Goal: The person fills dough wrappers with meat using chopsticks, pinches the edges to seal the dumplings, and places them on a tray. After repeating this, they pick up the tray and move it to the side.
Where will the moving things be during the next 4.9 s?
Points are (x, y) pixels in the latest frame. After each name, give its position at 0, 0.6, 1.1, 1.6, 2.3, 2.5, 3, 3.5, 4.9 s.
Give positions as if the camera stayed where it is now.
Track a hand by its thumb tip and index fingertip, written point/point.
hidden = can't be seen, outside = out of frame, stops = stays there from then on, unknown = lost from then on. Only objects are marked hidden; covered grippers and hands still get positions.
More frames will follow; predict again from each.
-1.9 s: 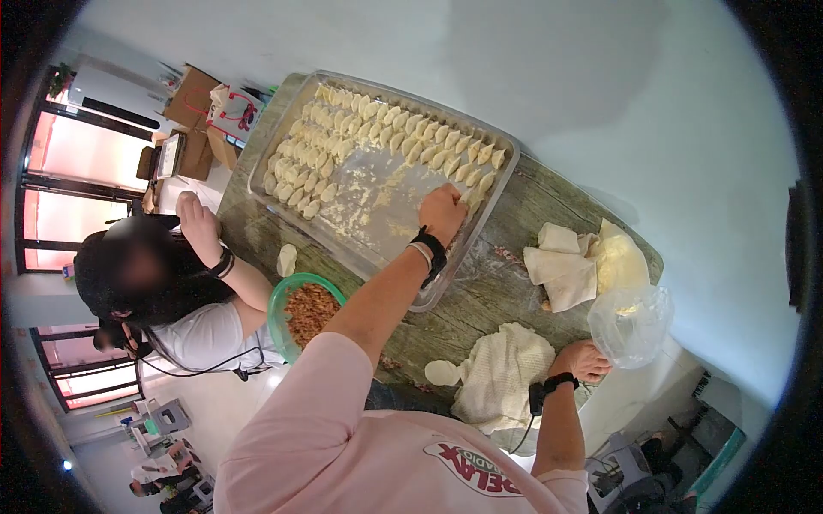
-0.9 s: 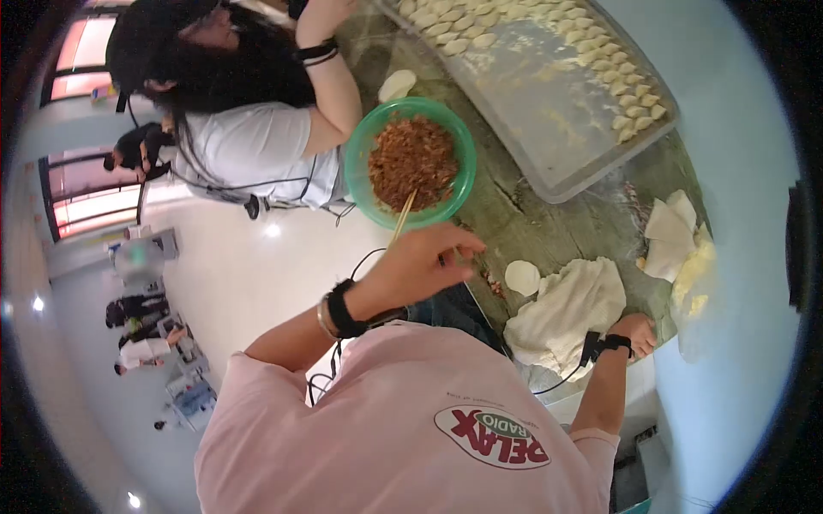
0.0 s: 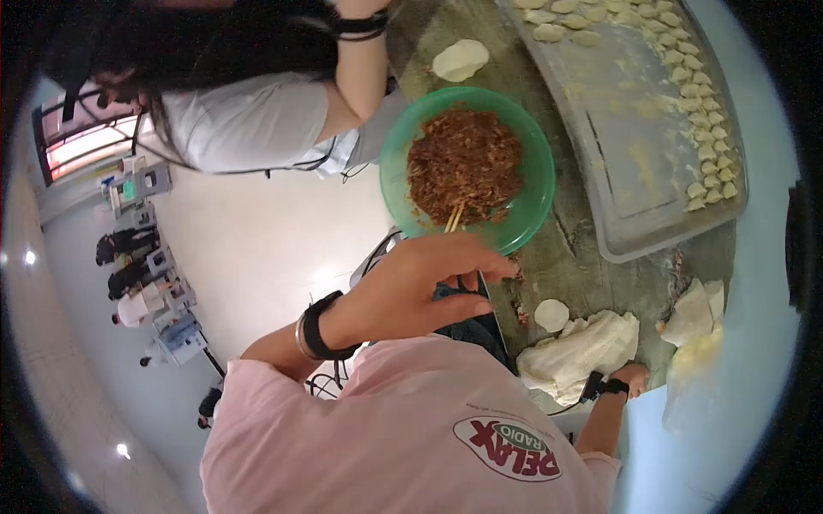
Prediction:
left hand: (488, 309)/(509, 272) (585, 359)/(610, 338) (571, 380)/(588, 363) (552, 363)/(567, 351) (495, 380)/(512, 377) (461, 386)/(477, 384) (385, 372)/(398, 372) (459, 349)/(474, 344) (547, 322)/(556, 316)
right hand: (651, 364)/(646, 379) (645, 371)/(640, 387) (637, 372)/(641, 387) (632, 386)/(627, 383) (627, 394)/(627, 392) (580, 438)/(591, 434) (449, 285)/(453, 280) (449, 279)/(449, 273) (478, 380)/(494, 369)

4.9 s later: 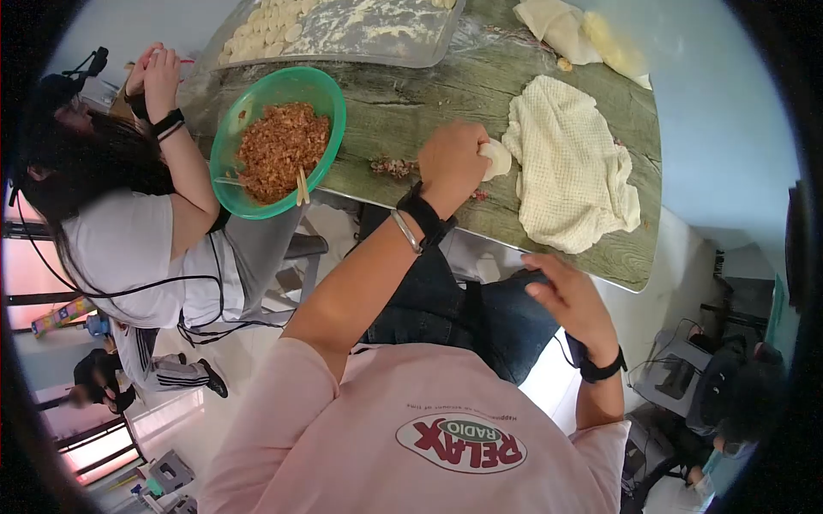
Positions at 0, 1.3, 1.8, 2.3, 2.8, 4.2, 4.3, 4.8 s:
round dough wrapper: (494, 158) (337, 246) (238, 231) (302, 199) (294, 215) (280, 207) (273, 209) (269, 202)
pair of wooden chopsticks: (302, 188) (302, 188) (308, 148) (378, 121) (365, 91) (372, 89) (371, 91) (384, 93)
left hand: (487, 163)/(483, 148) (306, 241)/(342, 229) (217, 232)/(231, 217) (281, 195)/(299, 183) (268, 208)/(290, 196) (254, 198)/(281, 181) (249, 201)/(272, 184) (244, 196)/(269, 178)
right hand: (527, 296)/(528, 269) (352, 189)/(304, 129) (274, 151)/(280, 149) (348, 116)/(356, 119) (350, 57)/(347, 76) (355, 58)/(354, 78) (352, 62)/(352, 80) (394, 63)/(380, 78)

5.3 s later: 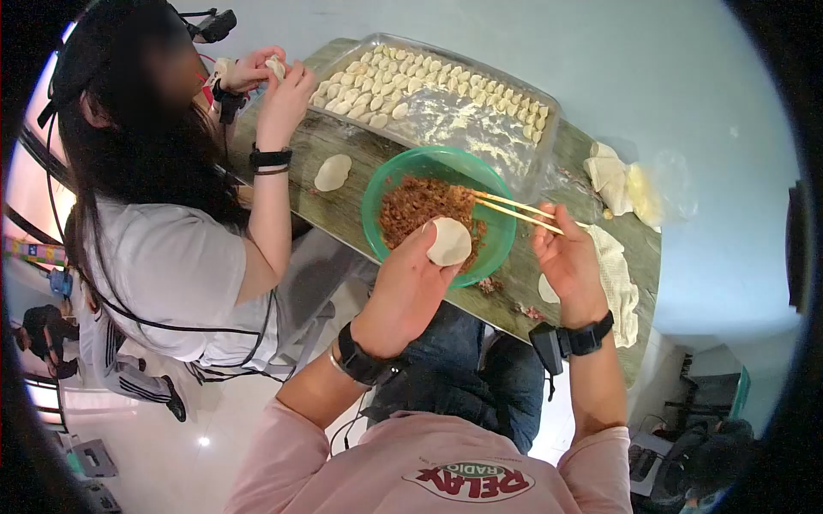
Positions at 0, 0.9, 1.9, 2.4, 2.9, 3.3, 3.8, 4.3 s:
round dough wrapper: (447, 242) (449, 245) (442, 230) (431, 212) (432, 205) (441, 206) (465, 225) (469, 229)
pair of wooden chopsticks: (517, 211) (521, 240) (530, 196) (500, 212) (507, 208) (525, 192) (528, 213) (532, 219)
left hand: (427, 224)/(454, 217) (417, 224)/(451, 219) (409, 215)/(439, 205) (399, 199)/(425, 193) (403, 192)/(425, 184) (414, 195)/(437, 185) (437, 206)/(468, 205) (442, 212)/(473, 210)
right hand: (565, 206)/(546, 209) (566, 220)/(545, 230) (583, 184)/(562, 190) (519, 193)/(505, 204) (523, 189)/(513, 199) (559, 181)/(547, 185) (568, 185)/(556, 194) (572, 191)/(562, 201)

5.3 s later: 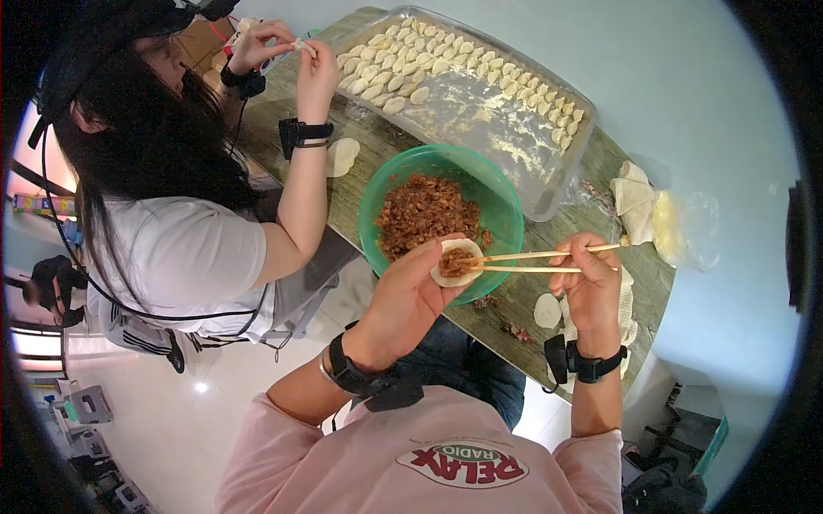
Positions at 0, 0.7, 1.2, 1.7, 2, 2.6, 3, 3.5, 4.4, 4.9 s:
round dough wrapper: (457, 262) (451, 263) (438, 261) (450, 260) (483, 273) (524, 284) (529, 288) (536, 293) (552, 295) (557, 306)
pair of wooden chopsticks: (540, 261) (536, 255) (542, 236) (493, 318) (510, 325) stops
left hand: (431, 241)/(468, 240) (425, 241)/(461, 237) (410, 241)/(445, 234) (456, 285)/(455, 235) (490, 295)/(491, 246) (526, 295)/(525, 262) (533, 297)/(535, 272) (535, 300)/(541, 278) (539, 300)/(541, 278) (540, 302)/(543, 291)
right hand: (584, 239)/(571, 248) (591, 234)/(575, 243) (598, 228)/(583, 233) (484, 302)/(472, 285) (508, 298)/(510, 266) (538, 303)/(539, 274) (554, 292)/(552, 281) (558, 296)/(560, 279) (579, 298)/(573, 289) (575, 305)/(577, 301)

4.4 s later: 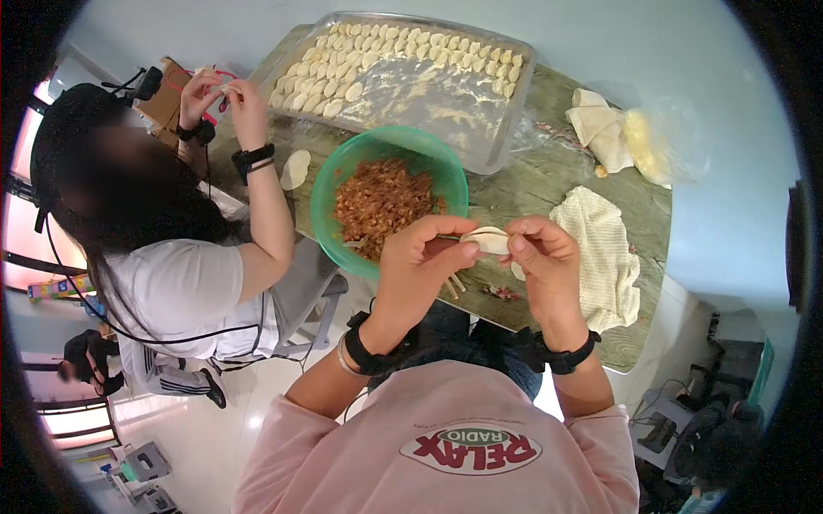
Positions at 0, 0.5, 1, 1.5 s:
round dough wrapper: (486, 240) (494, 251) stops
left hand: (471, 248)/(471, 226) (474, 251)/(473, 239) (480, 254)/(480, 239) (480, 256)/(474, 247)
right hand: (518, 236)/(513, 230) (515, 246)/(517, 241) (508, 251)/(510, 241) (504, 252)/(510, 242)

